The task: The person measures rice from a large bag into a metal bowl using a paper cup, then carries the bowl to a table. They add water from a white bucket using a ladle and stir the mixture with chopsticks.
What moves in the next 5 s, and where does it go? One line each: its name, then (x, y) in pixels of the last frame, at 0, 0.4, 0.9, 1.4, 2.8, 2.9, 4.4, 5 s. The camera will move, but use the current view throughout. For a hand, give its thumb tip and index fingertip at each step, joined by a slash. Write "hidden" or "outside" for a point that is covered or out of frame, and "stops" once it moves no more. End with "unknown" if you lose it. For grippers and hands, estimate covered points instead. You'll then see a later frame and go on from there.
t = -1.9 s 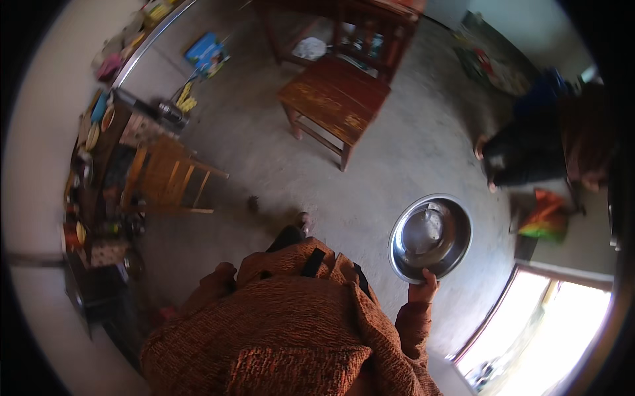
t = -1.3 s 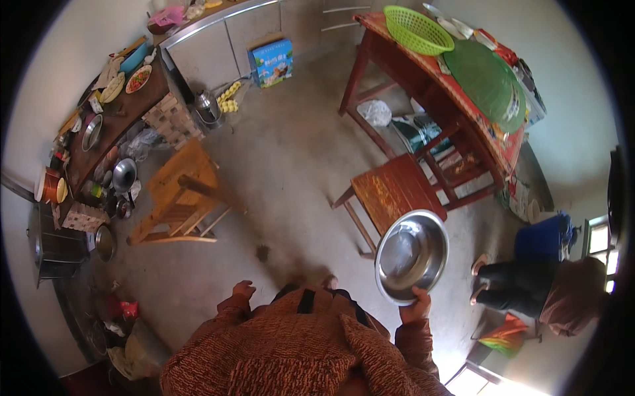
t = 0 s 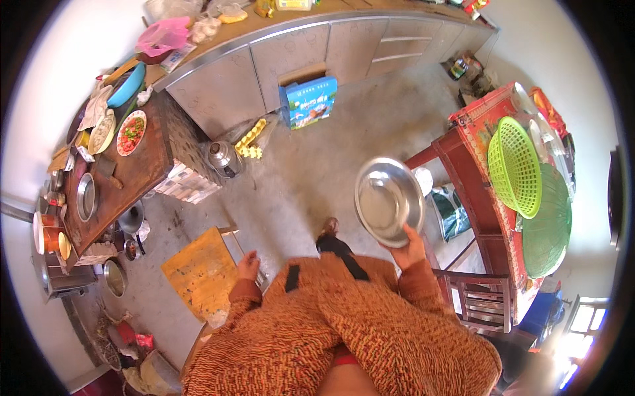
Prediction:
stainless steel bowl: (389, 202) (380, 113) (396, 85) (411, 69) (418, 66) (418, 66) (428, 71) (460, 64)
left hand: (257, 259)/(254, 251) (235, 234)/(232, 229) (255, 102)/(254, 93) (252, 35)/(248, 29) (240, 46)/(242, 41) (240, 47)/(241, 42) (230, 54)/(228, 52) (258, 63)/(254, 64)
right hand: (406, 225)/(397, 215) (395, 129)/(386, 126) (406, 95)/(400, 99) (421, 80)/(413, 82) (426, 76)/(419, 78) (426, 76)/(419, 78) (435, 81)/(429, 82) (463, 68)/(458, 71)

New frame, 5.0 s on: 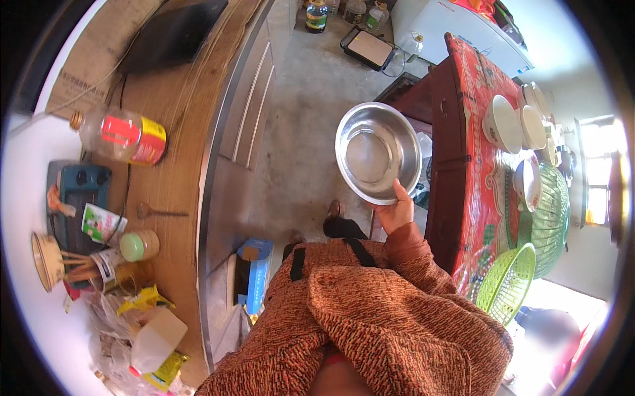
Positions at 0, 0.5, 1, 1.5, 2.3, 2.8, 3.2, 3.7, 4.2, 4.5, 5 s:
stainless steel bowl: (378, 153) (358, 58) (365, 8) outside outside outside outside outside outside outside outside
left hand: (222, 350)/(217, 347) (247, 247)/(244, 244) (282, 89)/(282, 85) (292, 27)/(291, 25) outside outside outside outside outside outside outside
right hand: (395, 180)/(384, 173) (377, 77)/(367, 77) (384, 20)/(374, 21) outside outside outside outside outside outside outside outside

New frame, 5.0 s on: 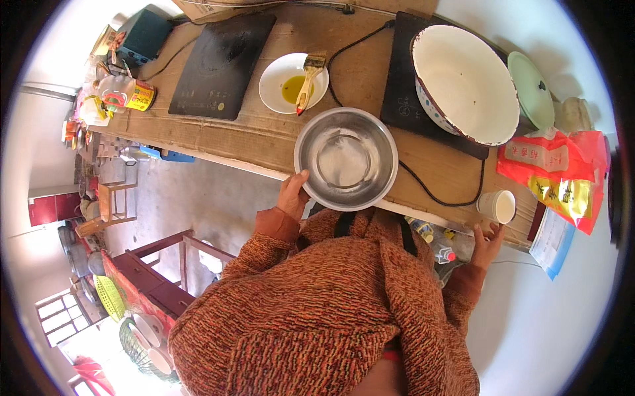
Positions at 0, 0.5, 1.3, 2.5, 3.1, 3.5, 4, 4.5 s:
stainless steel bowl: (345, 158) (342, 154) (340, 151) (431, 144) stops
red and yellow rice bag: (556, 175) (556, 175) (567, 170) (566, 173) (575, 171) (580, 183) (579, 179) (573, 188)
left hand: (304, 170)/(314, 168) (289, 161)/(300, 161) (282, 158)/(287, 154) (294, 168)/(288, 151) (549, 177)/(569, 173) (575, 195)/(577, 183) (565, 188)/(572, 179) (573, 180)/(579, 182)
right hand: (477, 227)/(499, 220) (497, 246)/(515, 243) (573, 197)/(584, 194) (575, 207)/(580, 198) (573, 200)/(577, 187) (564, 214)/(568, 202) (572, 226)/(584, 215) (559, 237)/(575, 231)

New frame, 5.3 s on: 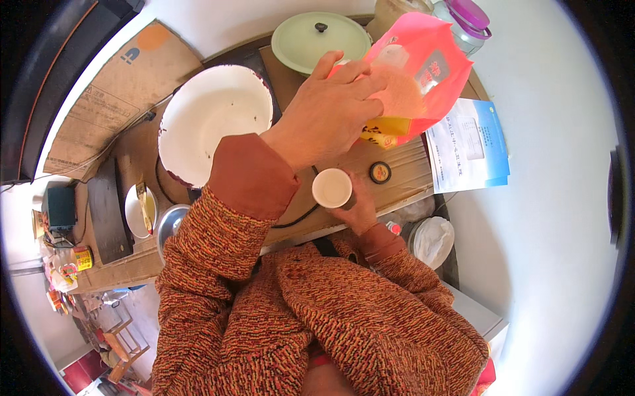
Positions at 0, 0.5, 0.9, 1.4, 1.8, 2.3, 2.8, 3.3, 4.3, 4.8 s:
red and yellow rice bag: (409, 84) (406, 83) (409, 81) (398, 95) (406, 85) (399, 76) (393, 80) (408, 86) (404, 81) (403, 78)
white paper cup: (332, 188) (352, 194) (481, 147) (417, 58) (407, 81) (404, 75) (400, 70) (397, 65) (395, 98) (393, 94)
left hand: (359, 118)/(370, 111) (356, 117)/(367, 110) (355, 113)/(366, 107) (358, 111)/(367, 104) (367, 114)/(376, 107) (370, 117)/(388, 107) (372, 125)/(384, 114) (367, 109)/(374, 102) (371, 112)/(377, 104) (369, 120)/(376, 110)
right hand: (330, 207)/(344, 170) (345, 217)/(353, 179) (482, 190)/(472, 98) (443, 88)/(410, 50) (431, 101)/(408, 78) (405, 91)/(398, 81) (383, 113)/(371, 92) (412, 97)/(401, 66) (403, 106)/(404, 96) (390, 100)/(390, 92)

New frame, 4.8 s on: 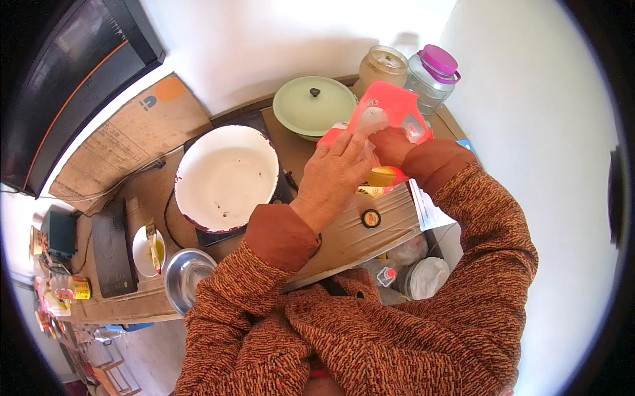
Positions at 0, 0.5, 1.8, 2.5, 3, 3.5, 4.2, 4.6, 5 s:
stainless steel bowl: (189, 279) (189, 279) (189, 279) (189, 279) (198, 285) (209, 277) stops
red and yellow rice bag: (383, 136) (387, 139) (374, 145) (387, 141) stops
white paper cup: (377, 148) (376, 145) (409, 100) (221, 286) (203, 278) (207, 269) (208, 266) (243, 261) (266, 248)
left hand: (358, 172)/(364, 163) (362, 169)/(370, 159) (315, 199)/(328, 179) (187, 323)/(179, 318) (200, 306)/(207, 303) (212, 298)/(216, 295) (211, 299)/(214, 294) (215, 309)/(213, 300) (212, 311)/(210, 304)
right hand: (377, 154)/(376, 147) (373, 164)/(366, 142) (411, 133)/(395, 78) (231, 308)/(211, 262) (215, 285)/(192, 262) (209, 259)/(194, 257) (223, 271)/(196, 252) (247, 282)/(242, 246) (270, 271)/(268, 235)

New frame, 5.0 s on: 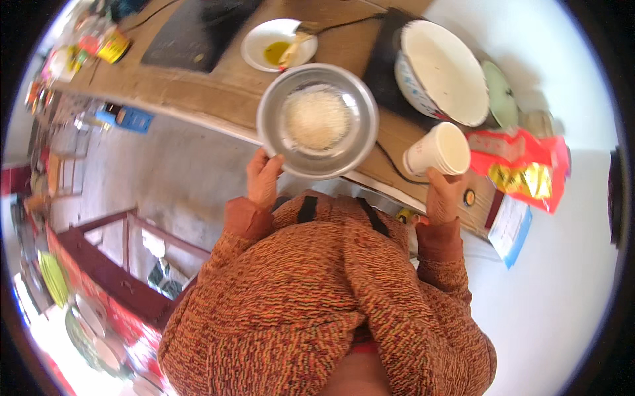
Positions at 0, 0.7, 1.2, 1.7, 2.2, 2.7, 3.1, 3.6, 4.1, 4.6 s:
white paper cup: (439, 151) (573, 186) (557, 178) hidden hidden hidden (546, 171) (567, 176) (547, 113) (395, 81)
left hand: (280, 157)/(282, 148) (274, 153)/(276, 143) (278, 149)/(278, 140) (275, 151)/(276, 145) (273, 153)/(272, 146) (277, 150)/(278, 143) (279, 148)/(280, 137) (279, 147)/(279, 136) (286, 148)/(287, 139) (298, 145)/(300, 142)
right hand: (427, 171)/(444, 144) (571, 186)/(576, 179) (553, 191)/(562, 185) (538, 187)/(536, 161) (528, 176)/(531, 166) (531, 172)/(532, 164) (538, 175)/(543, 169) (561, 178)/(571, 174) (536, 130)/(557, 99) (412, 102)/(405, 51)

